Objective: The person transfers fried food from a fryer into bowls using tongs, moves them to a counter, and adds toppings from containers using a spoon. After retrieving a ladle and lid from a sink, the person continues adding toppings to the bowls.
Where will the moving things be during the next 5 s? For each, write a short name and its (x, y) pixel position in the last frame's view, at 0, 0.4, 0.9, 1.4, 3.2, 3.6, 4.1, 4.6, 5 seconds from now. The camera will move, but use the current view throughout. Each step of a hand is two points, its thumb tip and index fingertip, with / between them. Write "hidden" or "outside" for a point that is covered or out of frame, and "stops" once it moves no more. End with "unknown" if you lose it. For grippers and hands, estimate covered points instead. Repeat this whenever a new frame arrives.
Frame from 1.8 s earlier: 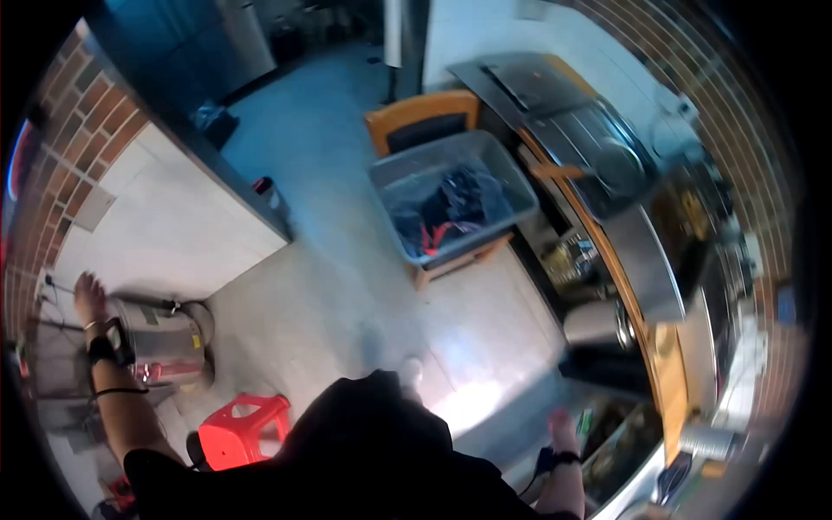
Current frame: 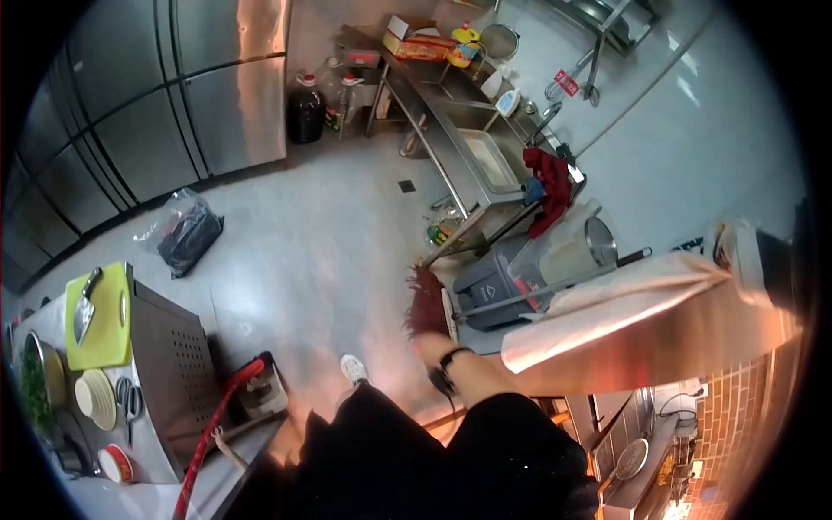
round steel lid: (601, 240) (601, 240) (601, 240) (601, 240) (588, 163) (566, 164) (480, 340) outside outside
steel ladle: hidden hidden hidden hidden (498, 236) (376, 281) (379, 450) outside outside
left hand: (256, 471)/(248, 465) (277, 437)/(269, 437) (234, 408)/(223, 400) (339, 120)/(337, 120) (570, 166)/(576, 174) (539, 180)/(546, 189) (489, 308)/(485, 313) (548, 496)/(544, 498) outside
right hand: (421, 353)/(425, 352) (355, 234)/(356, 235) (489, 264)/(489, 264) (582, 197)/(584, 198) (453, 222)/(459, 228) (343, 277)/(342, 289) (347, 450)/(343, 455) outside outside

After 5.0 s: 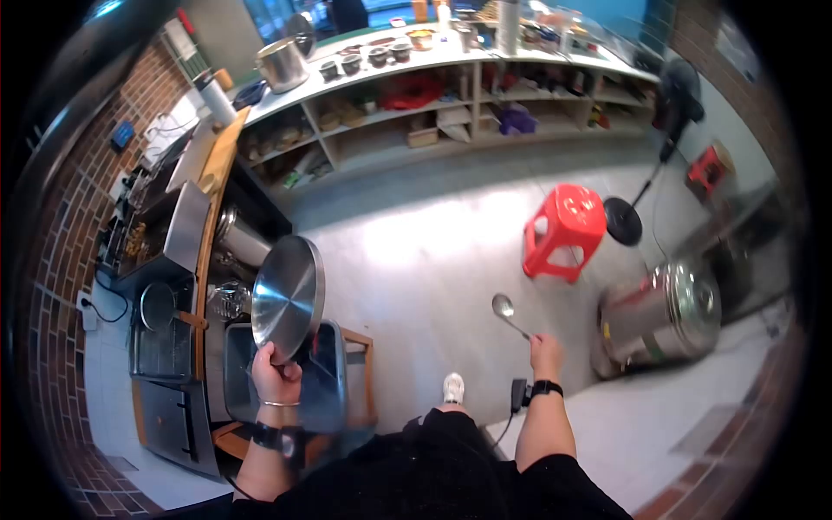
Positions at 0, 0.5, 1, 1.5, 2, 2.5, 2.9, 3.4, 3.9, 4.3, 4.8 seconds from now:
round steel lid: (287, 298) (250, 230) (280, 125) (272, 106) stops
steel ladle: (515, 325) (421, 196) (381, 107) (303, 74) (281, 91) stops
left hand: (264, 340)/(269, 345) (245, 277)/(247, 276) (269, 150)/(270, 152) (264, 122)/(265, 125) (258, 114)/(260, 117) (254, 120)/(255, 127) (289, 116)/(289, 118) (366, 75)/(366, 77) (396, 57)/(397, 60) (401, 58)/(400, 58) (409, 51)/(407, 53)
right hand: (530, 333)/(534, 332) (448, 195)/(451, 192) (413, 108)/(413, 105) (327, 66)/(324, 63) (300, 84)/(296, 81) (303, 85)/(300, 81) (361, 74)/(362, 73) (438, 34)/(442, 37) (432, 25)/(433, 26) (437, 33)/(435, 35) (440, 32)/(438, 34)

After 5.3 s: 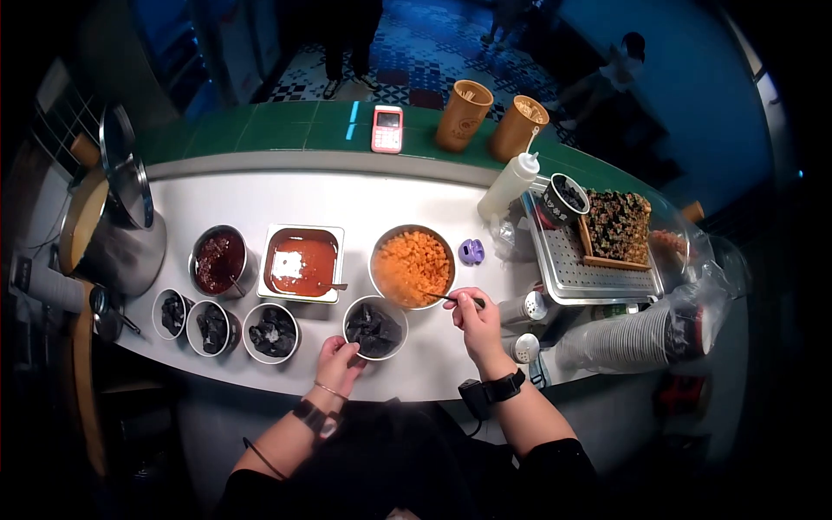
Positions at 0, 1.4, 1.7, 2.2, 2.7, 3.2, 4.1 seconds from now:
paper bowl of black tofu: (270, 333) (271, 330) (289, 359) (394, 303) (348, 330) (294, 349) (284, 357)
paper bowl of black tofu: (212, 329) (212, 329) (212, 329) (212, 329) (212, 329) (212, 329) (273, 334)
gold spoon with dark handle: (437, 296) (446, 288) (451, 280) (427, 302) (453, 271) (446, 279) (443, 279)
left hand: (356, 343)/(347, 337) (262, 351)/(264, 350) (275, 377)/(274, 366) (372, 319)/(359, 314) (326, 350)/(320, 335) (271, 357)/(272, 355) (252, 355)/(254, 338)
right hand: (459, 292)/(450, 293) (464, 281)/(454, 281) (475, 276)/(465, 277) (456, 314)/(451, 306) (477, 275)/(467, 273) (453, 272)/(447, 273) (459, 269)/(449, 270)

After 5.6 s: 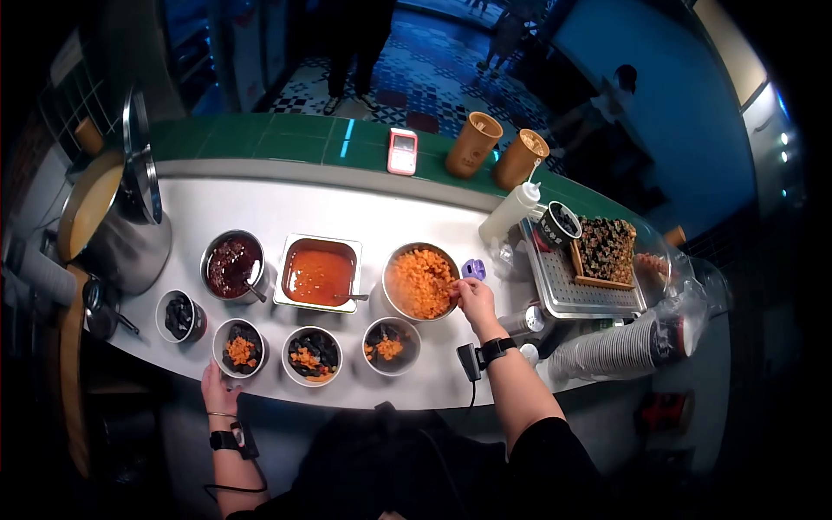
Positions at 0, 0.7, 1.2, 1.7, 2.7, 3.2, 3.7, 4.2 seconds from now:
paper bowl of black tofu: (179, 317) (167, 319) (339, 341) (417, 308) (236, 348) (220, 331) (238, 320) (290, 291)
small steel sauce spoon: (356, 298) (356, 298) (356, 298) (356, 298) (356, 298) (319, 277) (342, 286) (310, 288)
left hand: (209, 358)/(215, 357) (154, 334)/(159, 332) (297, 353)/(306, 323) (389, 321)/(370, 306) (219, 372)/(222, 346) (216, 350)/(226, 329) (238, 334)/(244, 320) (282, 309)/(278, 299)
right hand: (460, 279)/(454, 281) (451, 278)/(445, 281) (464, 283)/(457, 284) (489, 303)/(480, 300) (371, 299)/(373, 285) (332, 277)/(334, 277) (363, 275)/(357, 277) (345, 303)/(340, 293)

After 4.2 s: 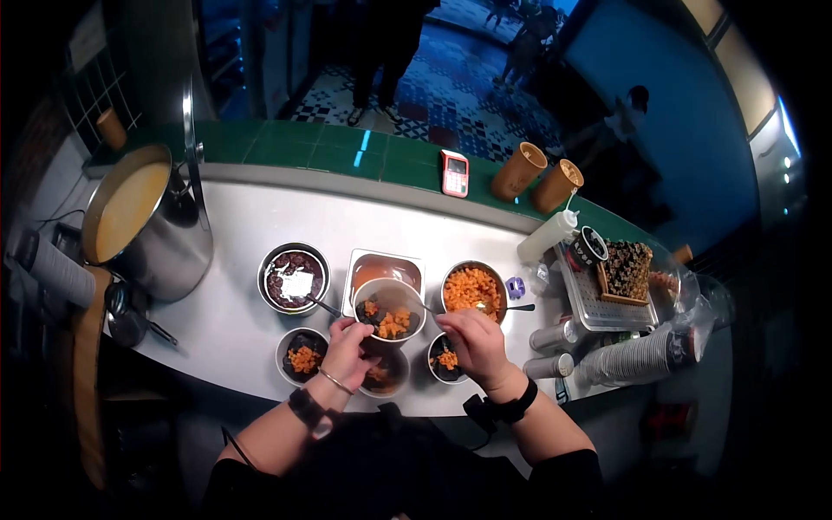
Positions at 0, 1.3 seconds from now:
paper bowl of black tofu: (389, 309) (276, 301)
left hand: (367, 325)/(354, 314) (251, 327)/(253, 304)
right hand: (449, 320)/(445, 312) (420, 304)/(424, 288)

